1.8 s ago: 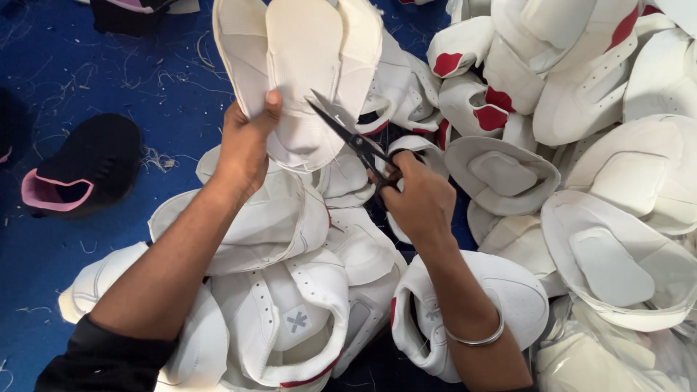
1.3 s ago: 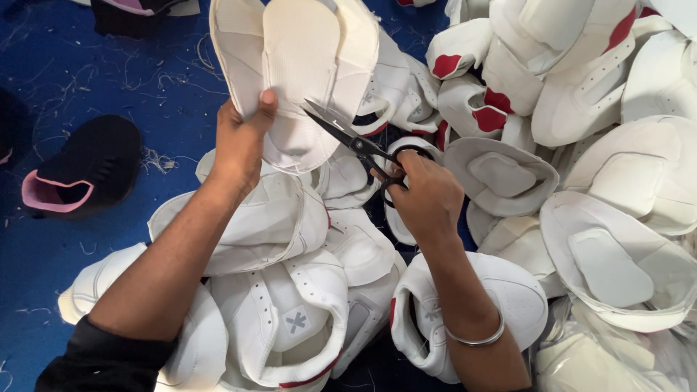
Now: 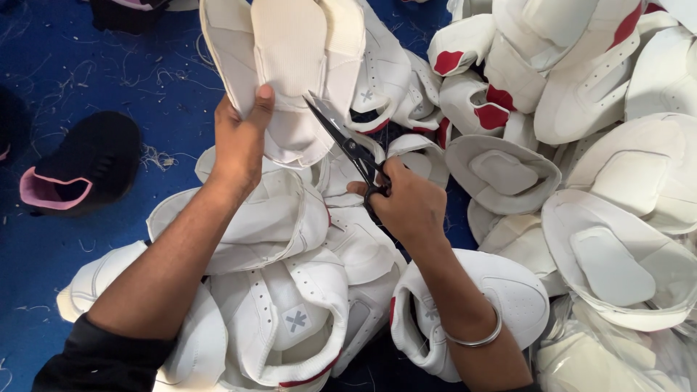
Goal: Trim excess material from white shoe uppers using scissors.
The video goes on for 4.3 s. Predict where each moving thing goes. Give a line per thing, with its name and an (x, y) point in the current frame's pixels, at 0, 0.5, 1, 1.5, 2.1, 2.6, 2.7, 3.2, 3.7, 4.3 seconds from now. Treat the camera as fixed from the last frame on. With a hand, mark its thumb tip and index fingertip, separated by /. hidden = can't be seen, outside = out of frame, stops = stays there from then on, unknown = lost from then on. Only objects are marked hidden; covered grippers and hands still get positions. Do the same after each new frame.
black scissors: (352, 147) (354, 144) (375, 134) (479, 143) (438, 116) (399, 102) (409, 99) (420, 106) (497, 102) (480, 135)
white shoe upper with red heel: (283, 71) (321, 83) (346, 98) (399, 132) outside stops
white shoe upper with red heel: (379, 74) (379, 74) (379, 74) (379, 74) (379, 74) (360, 79) (364, 75) (376, 82) (416, 94) (418, 81)
white shoe upper with red heel: hidden hidden hidden hidden (312, 33) (312, 33) (312, 33) (312, 33) (331, 50) (338, 86)
left hand: (268, 88)/(269, 80) (294, 104)/(294, 98) (311, 116)/(313, 110) (281, 94)/(307, 122) (318, 151)/(318, 143) (322, 159)/(321, 151) (319, 158)/(319, 150) (325, 168)/(325, 161) (381, 337)/(431, 287) (395, 307)/(419, 280)
right hand: (359, 187)/(388, 186) (341, 188)/(389, 183) (372, 174)/(392, 180) (449, 141)/(444, 117) (411, 130)/(413, 135) (378, 124)/(385, 131) (385, 126)/(391, 131) (394, 127)/(405, 132) (456, 128)/(464, 128) (465, 130)/(464, 135)

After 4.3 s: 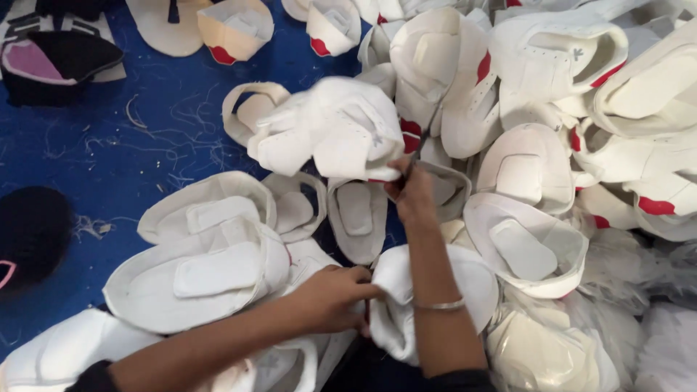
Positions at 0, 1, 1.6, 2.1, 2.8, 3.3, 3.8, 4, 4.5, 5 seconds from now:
black scissors: (409, 163) (382, 156) (342, 178) (313, 183) (286, 194) (292, 212) (389, 166) (406, 142) (420, 167) (419, 156)
white shoe upper with red heel: (355, 128) (312, 161) (177, 97) (200, 108) (216, 100) (207, 98) (232, 105) (253, 113) (260, 120) (255, 126)
white shoe upper with red heel: (285, 136) hidden (356, 177) stops
left hand: (367, 325)/(383, 296) (285, 208)/(281, 152) (191, 146)/(193, 128) (206, 155)/(206, 131) (211, 138)/(238, 125) (214, 136)/(241, 127) (230, 145)/(257, 135) (240, 152)/(260, 143) (239, 155)/(255, 153) (237, 159)/(248, 155)
right hand: (397, 160)/(397, 165) (352, 192)/(355, 180) (340, 215)/(339, 220) (326, 212)/(318, 239) (325, 208)/(312, 248) (338, 214)/(301, 267) (398, 172)/(373, 191) (410, 148)/(387, 168) (424, 176)/(402, 196) (424, 168)/(401, 188)

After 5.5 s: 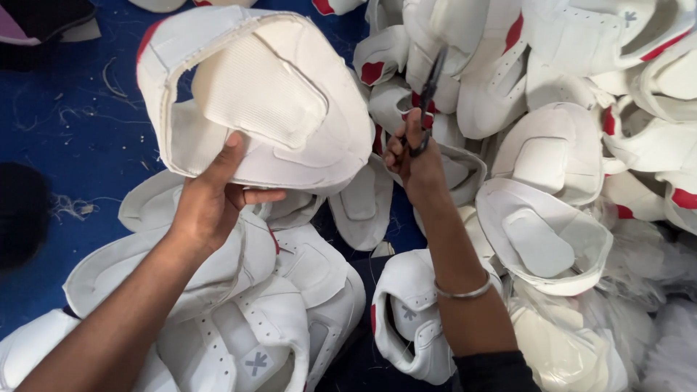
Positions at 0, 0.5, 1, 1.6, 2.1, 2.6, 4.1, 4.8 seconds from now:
black scissors: (427, 96) (418, 125) (340, 146) (319, 161) (317, 171) (319, 167) (434, 141) (420, 138)
white shoe upper with red heel: (254, 98) (296, 118) (238, 99) (241, 98) (238, 101) (245, 102) (345, 150) (308, 161)
left hand: (239, 136)/(252, 132) (278, 154)/(278, 145) (241, 131)/(211, 102) (234, 126)/(218, 108) (231, 123)/(215, 106) (233, 123)/(224, 108) (318, 196)/(319, 160) (303, 220)/(295, 182)
right hand: (423, 113)/(400, 136) (361, 168)/(357, 160) (332, 191)/(348, 192) (332, 192)/(361, 182) (316, 211)/(359, 197) (326, 195)/(361, 188) (389, 176)/(374, 153) (370, 169)/(365, 164)

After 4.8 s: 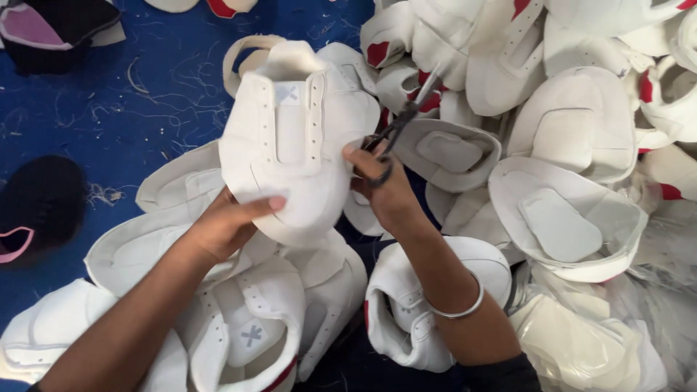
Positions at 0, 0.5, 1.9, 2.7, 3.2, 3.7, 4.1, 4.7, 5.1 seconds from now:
black scissors: (405, 115) (290, 164) (290, 152) (283, 162) (309, 144) (336, 124) (322, 131) (374, 116) (605, 138)
white shoe upper with red heel: (289, 144) (130, 100) (144, 108) (167, 109) (179, 109) (192, 104) (196, 104) (279, 126) (566, 37)
left hand: (281, 205)/(281, 167) (198, 149)/(201, 122) (212, 155)/(213, 126) (226, 157)/(224, 129) (215, 155)/(225, 125) (196, 155)/(220, 126) (191, 157)/(219, 120) (255, 179)/(261, 158) (248, 158)/(244, 150)
right hand: (353, 150)/(350, 145) (319, 199)/(322, 179) (325, 188)/(327, 173) (293, 198)/(329, 190) (302, 185)/(321, 186) (322, 168)/(340, 180) (317, 172)/(340, 177) (332, 170)/(324, 149) (570, 119)/(560, 109)

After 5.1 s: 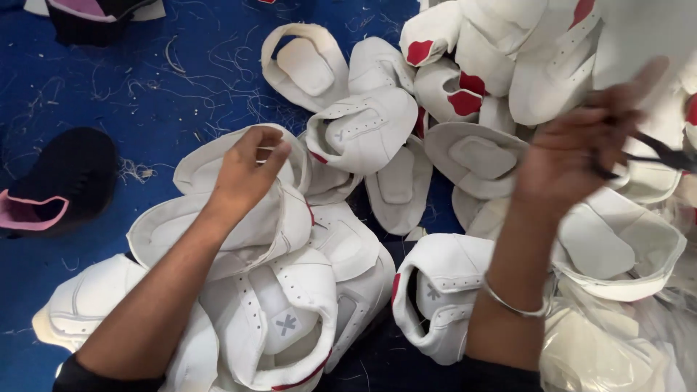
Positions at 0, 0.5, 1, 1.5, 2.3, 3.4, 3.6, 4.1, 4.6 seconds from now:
black scissors: (659, 156) (405, 120) (511, 88) (435, 102) (447, 112) (338, 149) (337, 152) (325, 158) (374, 143)
white shoe upper with red heel: (643, 49) (672, 275) stops
white shoe upper with red heel: (363, 128) (355, 125) (400, 100) (334, 196) (322, 140) (246, 96) (246, 96) (258, 98) (257, 97)
left hand: (287, 147)/(282, 139) (312, 177)/(308, 164) (276, 139)/(275, 124) (289, 163)/(297, 152) (285, 156)/(301, 140) (249, 135)/(249, 105) (251, 136)/(252, 106) (259, 140)/(260, 110) (257, 139)/(254, 108)
right hand: (622, 134)/(614, 122) (375, 145)/(383, 156) (458, 161)/(446, 133) (389, 157)/(404, 144) (392, 138)/(400, 142) (353, 178)/(383, 178) (338, 190)/(380, 183) (331, 198)/(371, 191) (394, 181)/(399, 172)

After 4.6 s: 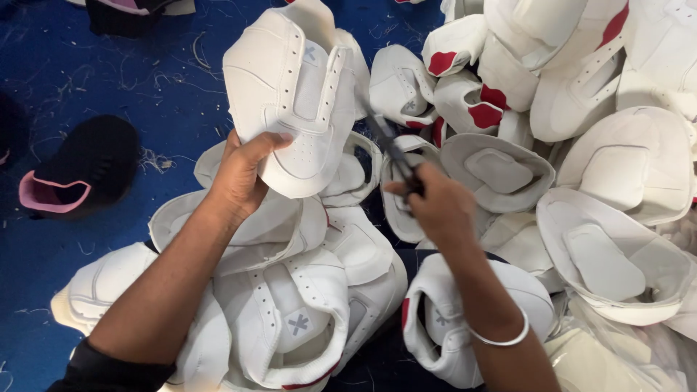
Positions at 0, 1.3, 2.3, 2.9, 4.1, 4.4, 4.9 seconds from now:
black scissors: (394, 152) (440, 145) (359, 156) (358, 158) (423, 141) (464, 128) (552, 135)
white shoe upper with red heel: (291, 100) (383, 135) (282, 83) (284, 85) (313, 99) (370, 140) hidden
left hand: (286, 140)/(282, 110) (356, 250)/(376, 199) (282, 125)/(277, 110) (280, 125)/(276, 113) (300, 136)/(298, 122) (296, 145)/(316, 153) (314, 161)/(313, 151)
right hand: (411, 191)/(417, 183) (396, 179)/(384, 157) (367, 198)/(390, 187) (374, 186)/(398, 186) (403, 171)/(404, 178) (430, 161)/(419, 148) (533, 126)/(508, 125)

